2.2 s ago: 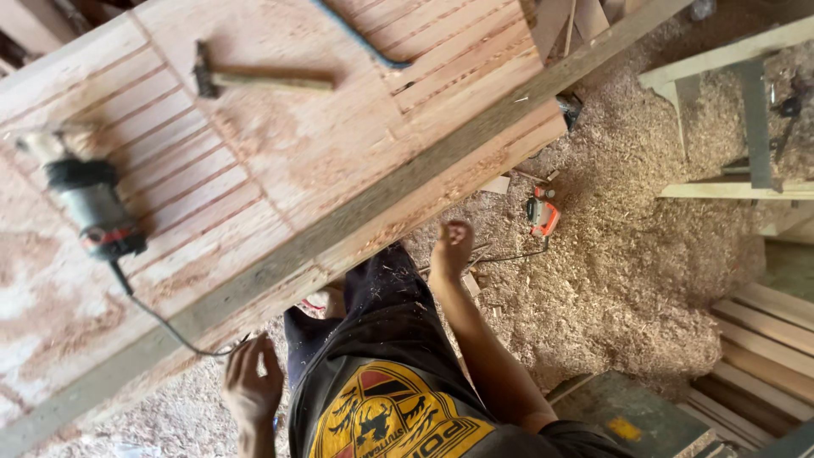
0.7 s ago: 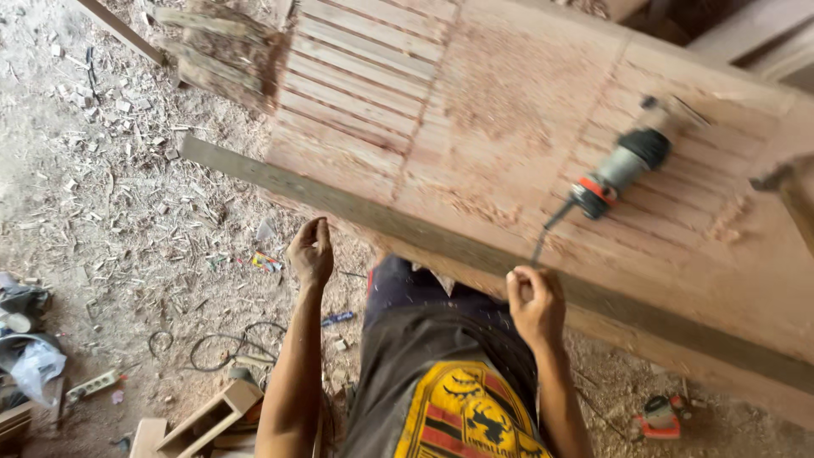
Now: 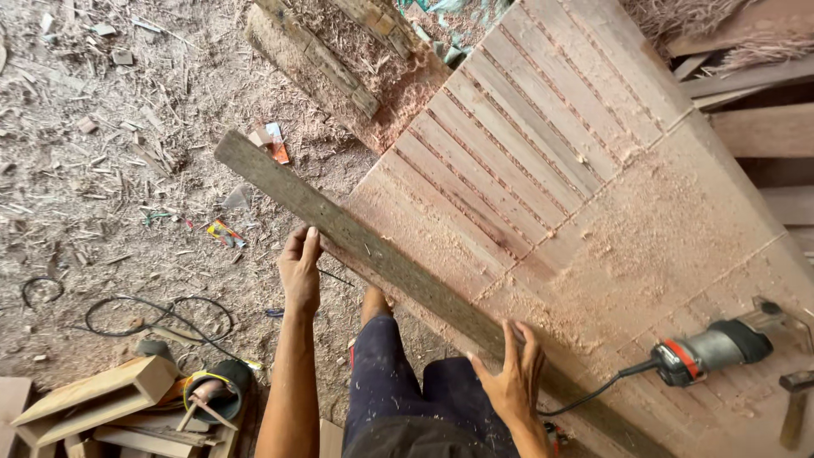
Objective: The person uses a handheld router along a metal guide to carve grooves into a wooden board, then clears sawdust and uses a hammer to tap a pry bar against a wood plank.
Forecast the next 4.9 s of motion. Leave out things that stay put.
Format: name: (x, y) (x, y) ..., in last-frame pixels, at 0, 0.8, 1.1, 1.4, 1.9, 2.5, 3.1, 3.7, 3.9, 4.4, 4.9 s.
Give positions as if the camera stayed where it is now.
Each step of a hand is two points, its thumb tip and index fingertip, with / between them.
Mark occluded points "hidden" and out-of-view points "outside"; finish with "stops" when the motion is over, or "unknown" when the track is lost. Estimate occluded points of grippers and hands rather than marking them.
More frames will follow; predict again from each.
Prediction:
long dark wooden guide strip: (566, 389) (584, 397) (585, 400) (584, 403) (586, 399) (591, 405) (602, 408) (593, 402) (597, 404) stops
left hand: (311, 233)/(316, 225) (328, 227)/(326, 214) (328, 224)/(328, 215) (328, 223)/(329, 214) (329, 222)/(328, 214) (330, 218)/(331, 216) (327, 214)/(330, 214) (333, 208)/(325, 196) (336, 205)/(328, 193) stops
right hand: (471, 358)/(506, 320) (482, 346)/(506, 320) (482, 343)/(504, 318) (479, 343)/(503, 318) (480, 341)/(503, 317) (480, 341)/(503, 317) (487, 348)/(510, 320) (494, 340)/(520, 317) stops

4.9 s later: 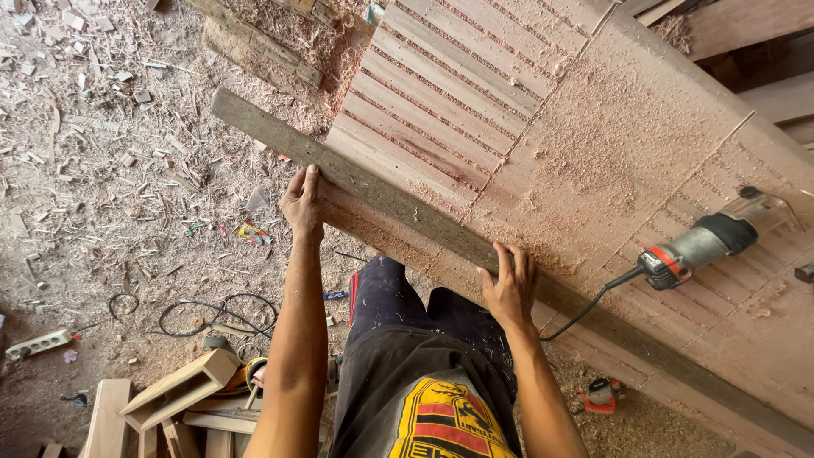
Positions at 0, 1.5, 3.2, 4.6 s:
long dark wooden guide strip: (617, 333) (625, 331) (606, 315) (617, 321)
left hand: (312, 171)/(310, 166) (325, 163)/(307, 158) (360, 167)/(333, 162) (326, 162)/(310, 160)

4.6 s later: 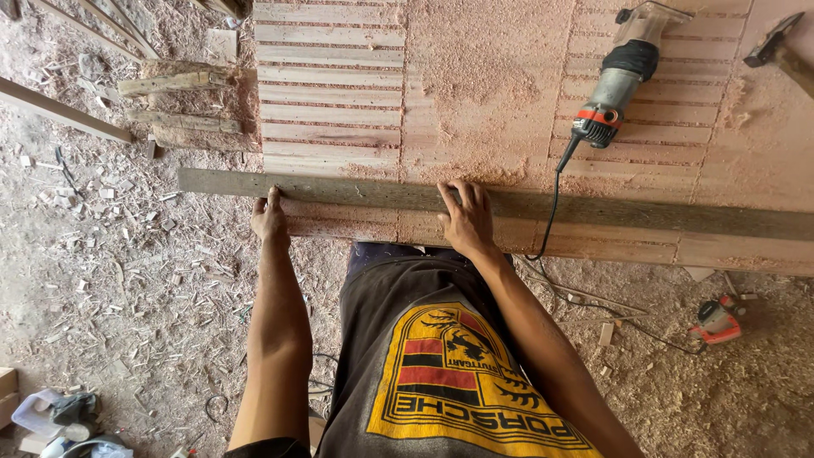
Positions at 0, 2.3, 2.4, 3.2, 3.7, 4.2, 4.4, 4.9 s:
long dark wooden guide strip: (623, 214) (635, 218) (635, 218) (722, 226) stops
left hand: (275, 189)/(268, 196) (527, 229)/(527, 221) (599, 230)/(602, 224) (767, 238)/(772, 205) (772, 236)/(776, 203) (769, 235)/(774, 203) (775, 235)/(778, 203) (762, 234)/(777, 203)
right hand: (440, 218)/(442, 184) outside outside outside outside outside outside outside

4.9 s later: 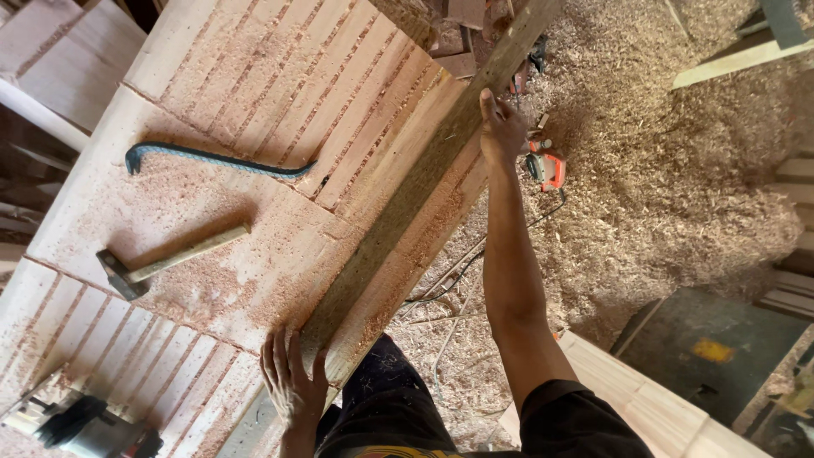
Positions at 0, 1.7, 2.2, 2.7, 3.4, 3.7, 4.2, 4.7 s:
long dark wooden guide strip: (369, 256) (394, 219) (402, 212) (393, 223) (380, 240) (372, 251) (350, 281) (313, 332)
right hand: (483, 94)/(485, 103) (480, 94)/(485, 113) (478, 96)/(483, 115) (478, 97)/(484, 115) (482, 92)/(484, 107) (483, 89)/(483, 108) (484, 88)/(490, 115) (446, 158)/(449, 163)

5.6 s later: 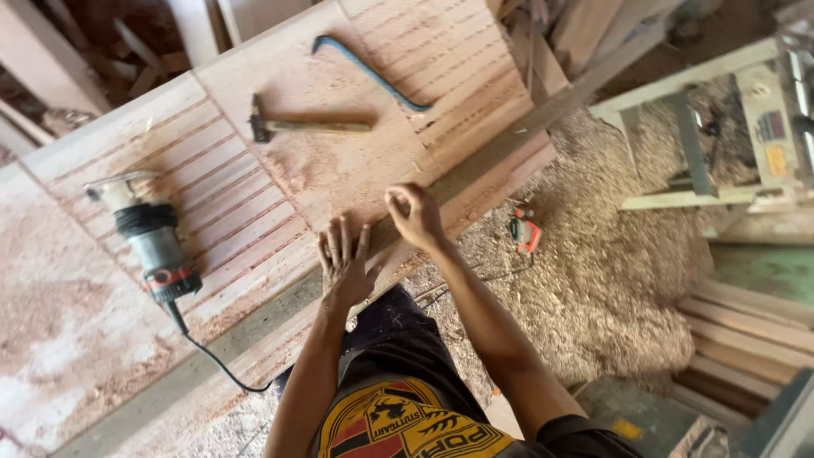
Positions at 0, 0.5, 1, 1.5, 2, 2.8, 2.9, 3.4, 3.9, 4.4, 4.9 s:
long dark wooden guide strip: (318, 282) (351, 263) stops
wooden-handled hammer: (299, 125) (299, 125) (455, 197) (548, 195) (546, 178) (542, 146) (541, 144) (546, 137) (573, 144) (542, 152) (529, 179)
left hand: (383, 263)/(367, 223) (388, 253)/(369, 221) (444, 202)/(438, 192) (507, 153)/(494, 131) (509, 156)/(491, 132) (509, 153)/(491, 135) (509, 153)/(490, 136) (511, 153)/(494, 132) (510, 151)/(493, 131) (513, 148)/(499, 127) (509, 154)/(489, 130)
right hand: (389, 197)/(389, 192) (333, 138)/(331, 126) (465, 206)/(463, 207) (534, 202)/(534, 213) (536, 187)/(533, 197) (536, 158)/(540, 150) (535, 157)/(540, 148) (541, 153)/(553, 134) (558, 157)/(573, 143) (535, 169)/(547, 147) (523, 187)/(526, 194)

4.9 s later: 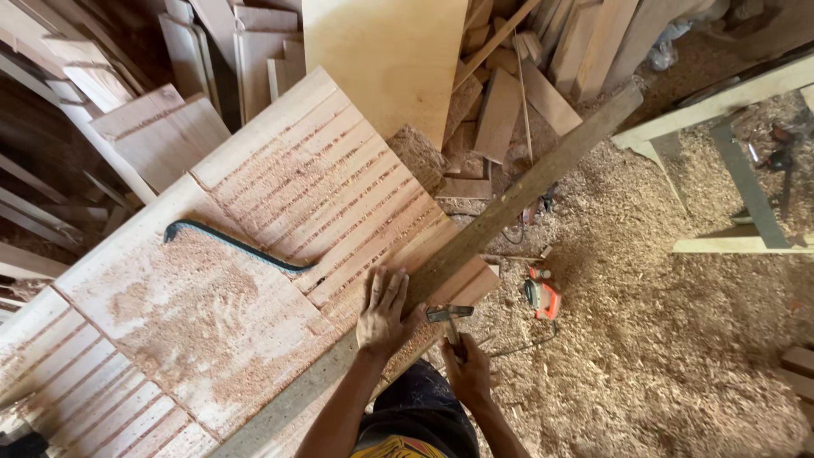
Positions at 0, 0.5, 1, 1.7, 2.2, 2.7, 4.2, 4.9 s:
long dark wooden guide strip: (318, 378) (318, 378) (318, 378) (318, 378) (318, 378) (318, 378) (318, 378) outside
wooden-handled hammer: (452, 332) (460, 323) (455, 329) (362, 354) outside outside outside outside
left hand: (422, 305)/(401, 272) (421, 305)/(402, 272) (413, 318)/(399, 277) outside/(268, 449) outside outside outside outside
right hand: (446, 343)/(451, 348) (453, 335)/(456, 341) (447, 345)/(450, 348) (358, 371)/(364, 365) outside outside outside outside

